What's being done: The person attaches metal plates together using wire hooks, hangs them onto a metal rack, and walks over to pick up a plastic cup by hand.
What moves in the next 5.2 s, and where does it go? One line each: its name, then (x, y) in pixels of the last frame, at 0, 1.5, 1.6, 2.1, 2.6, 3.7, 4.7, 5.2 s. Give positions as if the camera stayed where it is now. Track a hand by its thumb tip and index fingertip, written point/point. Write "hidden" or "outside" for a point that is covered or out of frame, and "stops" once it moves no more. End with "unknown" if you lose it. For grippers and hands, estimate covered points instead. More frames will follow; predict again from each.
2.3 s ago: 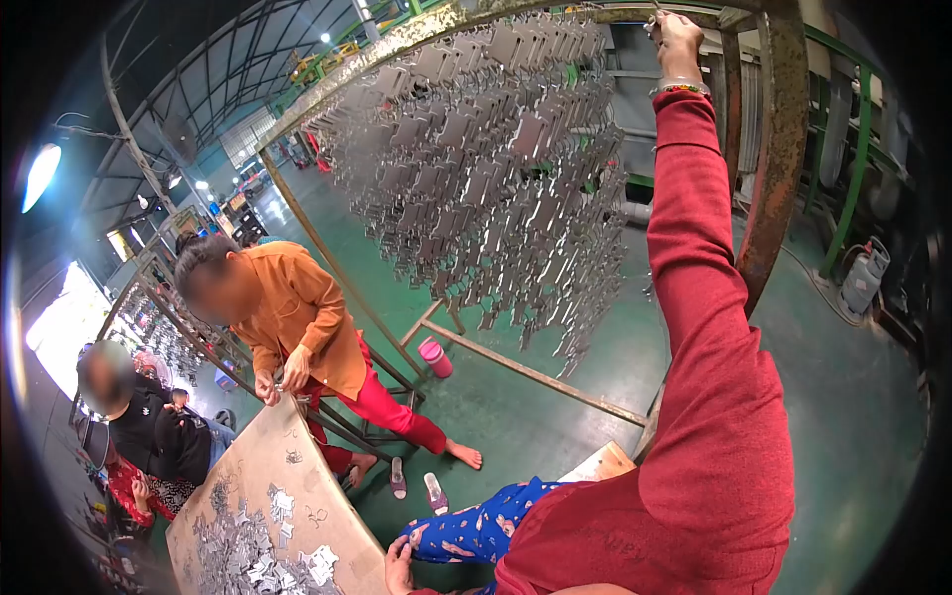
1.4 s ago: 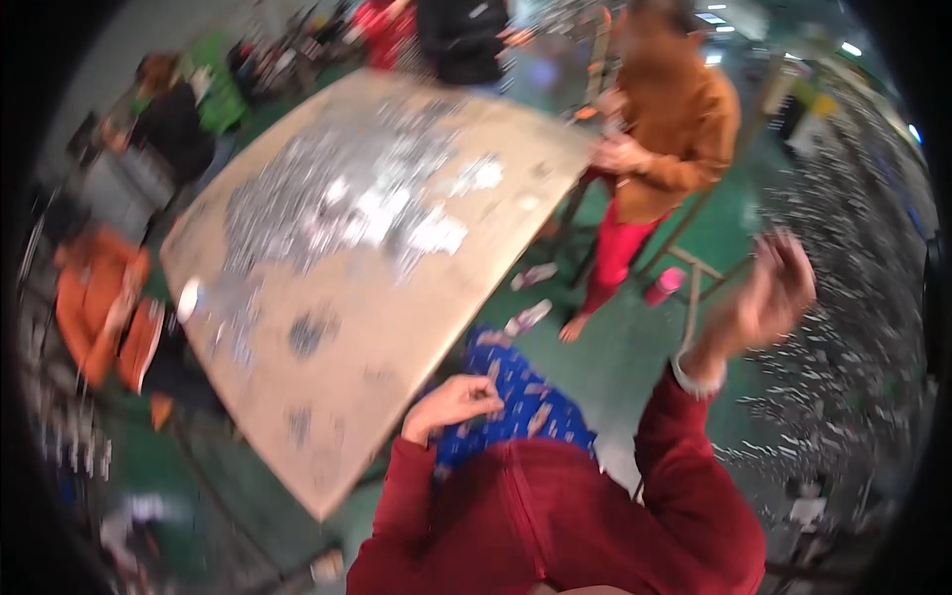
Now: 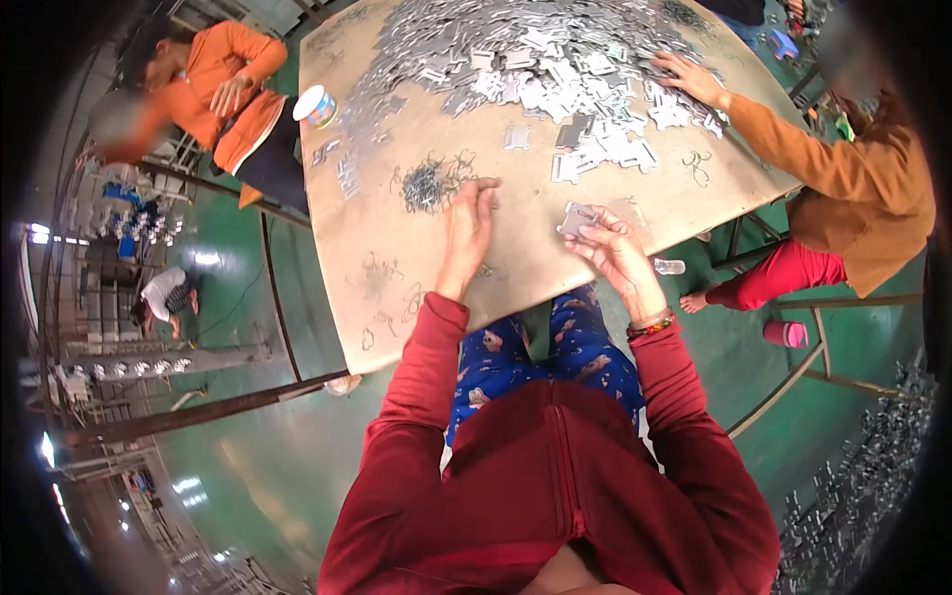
chain of hooked metal plates: (577, 222) (561, 287) (564, 287) (563, 304) (605, 303) (565, 349) (581, 309) (586, 311)
flat metal plate: hidden (649, 157) (637, 177) (584, 250) (603, 280) (566, 341) (583, 306) hidden
flat metal plate: hidden hidden hidden hidden hidden hidden (624, 173) (623, 154)
left hand: (491, 193)/(490, 185) (556, 290)/(559, 285) (558, 289)/(562, 283) (558, 288)/(561, 284) (477, 206)/(473, 202) (458, 185)/(457, 178) (575, 299)/(576, 296) (573, 310)/(576, 302)
right hand: (585, 227)/(580, 209) (655, 164)/(655, 149) (652, 175)/(643, 163) (587, 264)/(593, 226) (612, 273)/(619, 249) (581, 331)/(579, 309) (596, 314)/(593, 304) (629, 163)/(653, 132)

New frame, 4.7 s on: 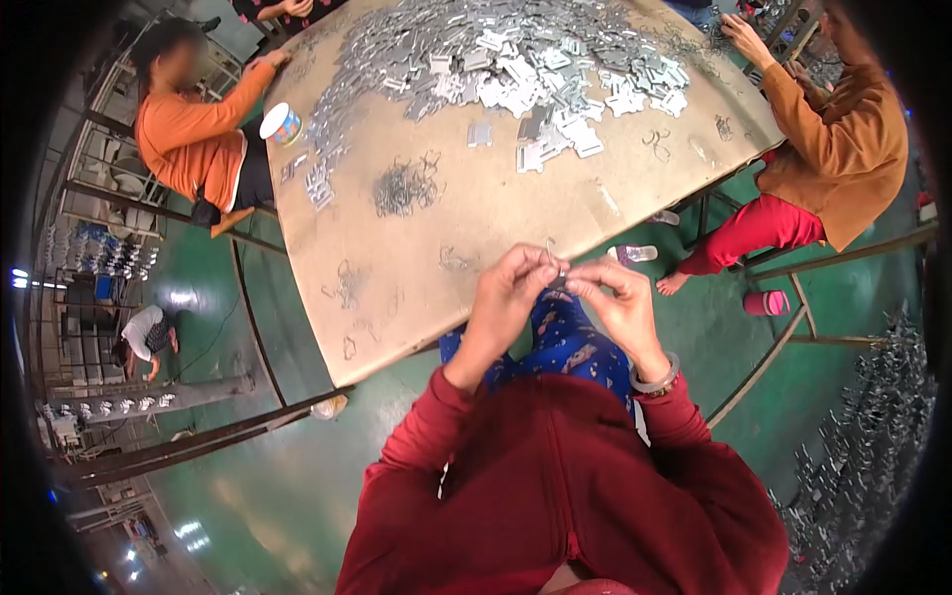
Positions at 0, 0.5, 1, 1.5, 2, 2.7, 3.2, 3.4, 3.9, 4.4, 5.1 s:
flat metal plate: (586, 143) (584, 136) (565, 220) (576, 233) (570, 228) (556, 251) (560, 259) (547, 273) (550, 278) hidden hidden
flat metal plate: hidden hidden hidden hidden hidden hidden hidden (529, 157) (529, 157) (529, 157) (555, 197)
left hand: (553, 269)/(554, 267) (552, 280)/(555, 272) (556, 280)/(559, 275) (557, 290)/(559, 287) (559, 284)/(559, 280) (435, 197)/(430, 193) (445, 187)/(446, 182) (514, 242)/(523, 236) (541, 255)/(548, 256) (547, 272)/(549, 270) (548, 278)/(550, 271)
right hand: (576, 283)/(572, 274) (590, 146)/(610, 115) (583, 222)/(591, 175) (601, 233)/(602, 187) (588, 233)/(587, 203) (586, 256)/(590, 246) (582, 263)/(579, 242) (573, 270)/(568, 253) (573, 276)/(569, 265) (577, 210)/(563, 193) (562, 201)/(559, 209)

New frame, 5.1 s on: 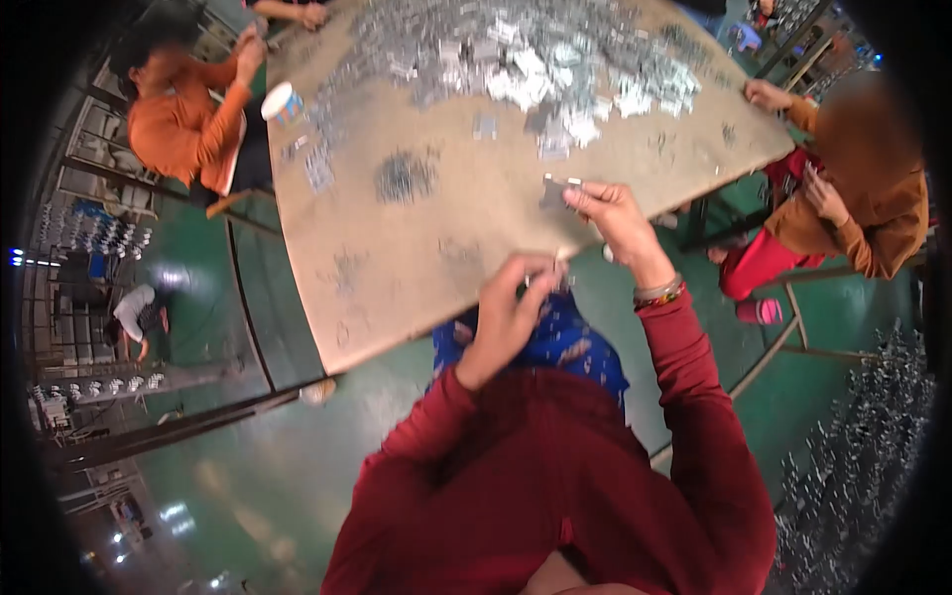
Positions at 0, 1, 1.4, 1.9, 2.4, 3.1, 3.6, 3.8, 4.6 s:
chain of hooked metal plates: (562, 280) (529, 279) (538, 275) (533, 296) (531, 318) (553, 288) (545, 296) (548, 302) (536, 298)
flat metal plate: (559, 195) (537, 256) (542, 259) (533, 280) (531, 298) hidden hidden hidden hidden
flat metal plate: hidden hidden hidden hidden hidden hidden (555, 143) (545, 217) (544, 266)
left hand: (549, 276)/(551, 269) (527, 289)/(514, 264) (419, 184)/(413, 187) (384, 188)/(378, 190) (520, 281)/(527, 272) (539, 285)/(539, 277) (533, 293)/(533, 286) (538, 288)/(539, 282) (481, 258)/(473, 238)
right hand: (567, 199)/(563, 206) (552, 260)/(558, 243) (554, 267)/(560, 250) (545, 289)/(551, 273) (545, 303)/(553, 288) (592, 211)/(585, 194) (568, 152)/(562, 120) (558, 225)/(551, 198) (561, 280)/(567, 253)

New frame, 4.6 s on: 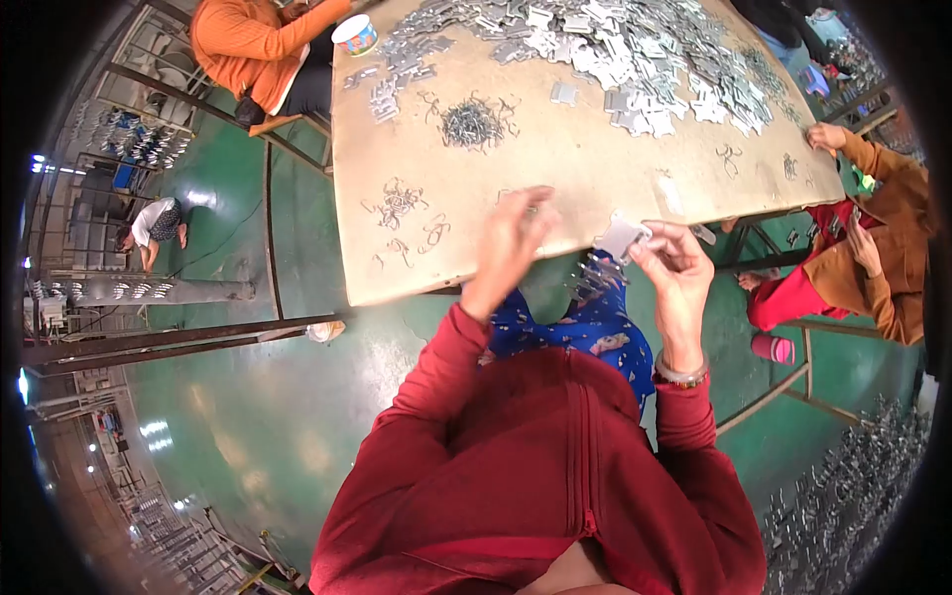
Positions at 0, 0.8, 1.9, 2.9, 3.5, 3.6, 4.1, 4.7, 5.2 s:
chain of hooked metal plates: (604, 263) (610, 260) (574, 266) (579, 297) (562, 297) (568, 288) (597, 297) (609, 293) (608, 295)
left hand: (551, 214)/(546, 192) (560, 190)/(566, 188) (564, 263)/(566, 259) (568, 296)/(569, 290) (558, 297)/(560, 290) (559, 290)/(561, 283) (583, 294)/(586, 292) (595, 289)/(597, 287) (597, 291)/(597, 288)
right hand: (633, 251)/(643, 226) (631, 253)/(637, 231) (528, 128)/(525, 118) (536, 130)/(537, 131) (432, 150)/(434, 145) (417, 144)/(420, 131) (642, 119)/(643, 96) (689, 153)/(687, 147) (676, 173)/(678, 157)

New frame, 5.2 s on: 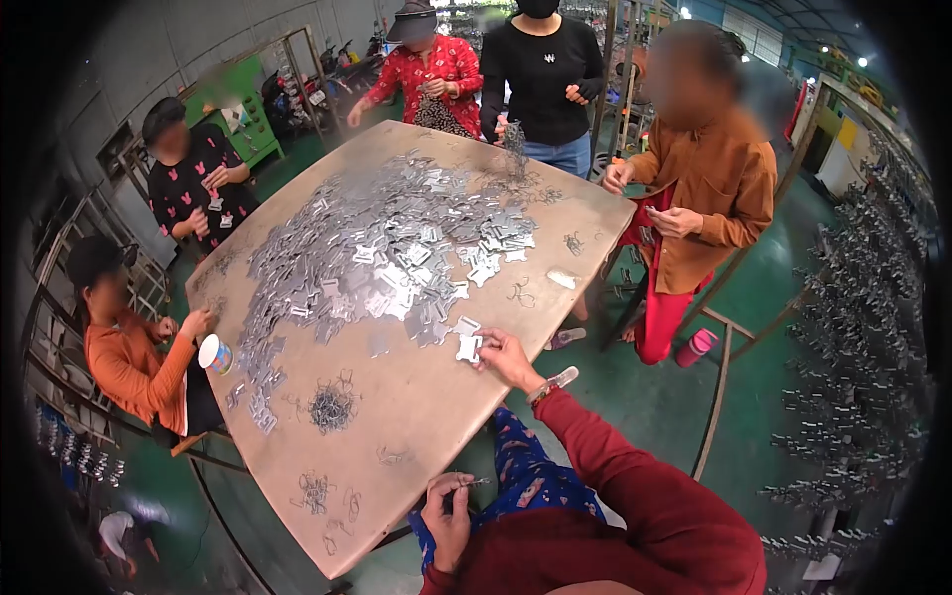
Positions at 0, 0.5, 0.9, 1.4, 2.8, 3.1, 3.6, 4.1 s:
chain of hooked metal plates: (473, 483) (483, 468) (483, 449) (475, 447) (455, 469) (448, 470) (448, 459) (458, 450)
flat metal plate: (470, 348) (468, 345) (476, 349) (465, 390) (449, 448) (444, 453) (444, 445) hidden
left hand: (464, 486)/(462, 484) (472, 476)/(467, 474) (464, 458)/(463, 457) (463, 445)/(462, 441) (393, 423)/(394, 416) (426, 451)/(428, 443) (427, 439)/(429, 432) (446, 452)/(446, 445)
right hand: (480, 350)/(476, 335) (479, 349)/(474, 334) (483, 354)/(481, 339) (476, 394)/(472, 377) (463, 445)/(458, 434) (464, 447)/(459, 436) (464, 445)/(455, 430) (467, 322)/(473, 307)

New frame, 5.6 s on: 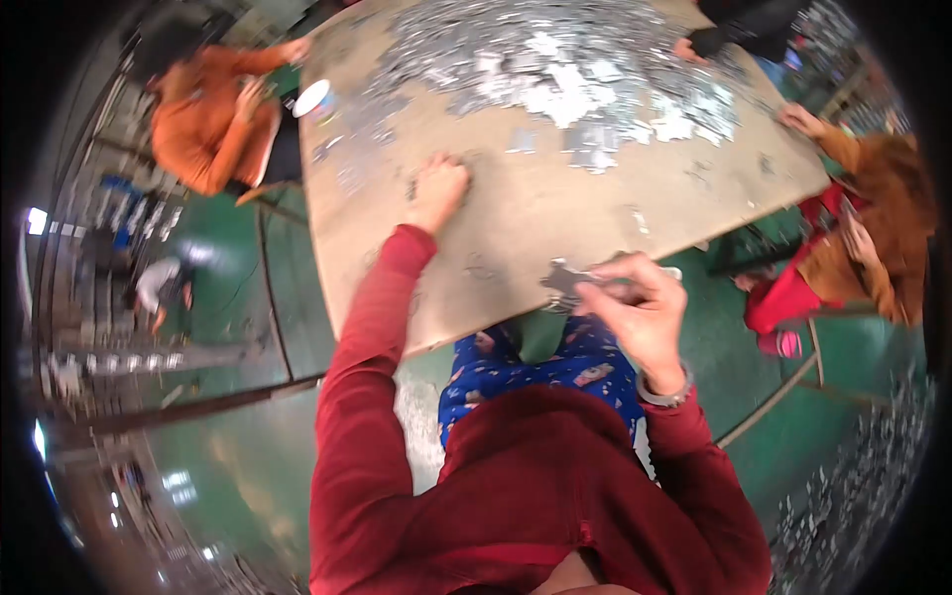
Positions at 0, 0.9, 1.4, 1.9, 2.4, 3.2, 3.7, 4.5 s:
chain of hooked metal plates: (562, 295) (553, 322) (561, 333) (741, 455) hidden hidden hidden hidden
flat metal plate: (565, 278) (566, 292) (569, 302) (805, 442) hidden hidden hidden hidden
left hand: (456, 185)/(459, 180) (519, 270)/(531, 268) (564, 272)/(573, 262) (852, 422)/(886, 379) (656, 304)/(656, 302) (639, 289)/(642, 289) (639, 295)/(645, 282) (568, 375)/(561, 382)
right hand: (585, 289)/(593, 276) (578, 298)/(575, 268) (594, 313)/(581, 285) (839, 396)/(852, 381) unknown

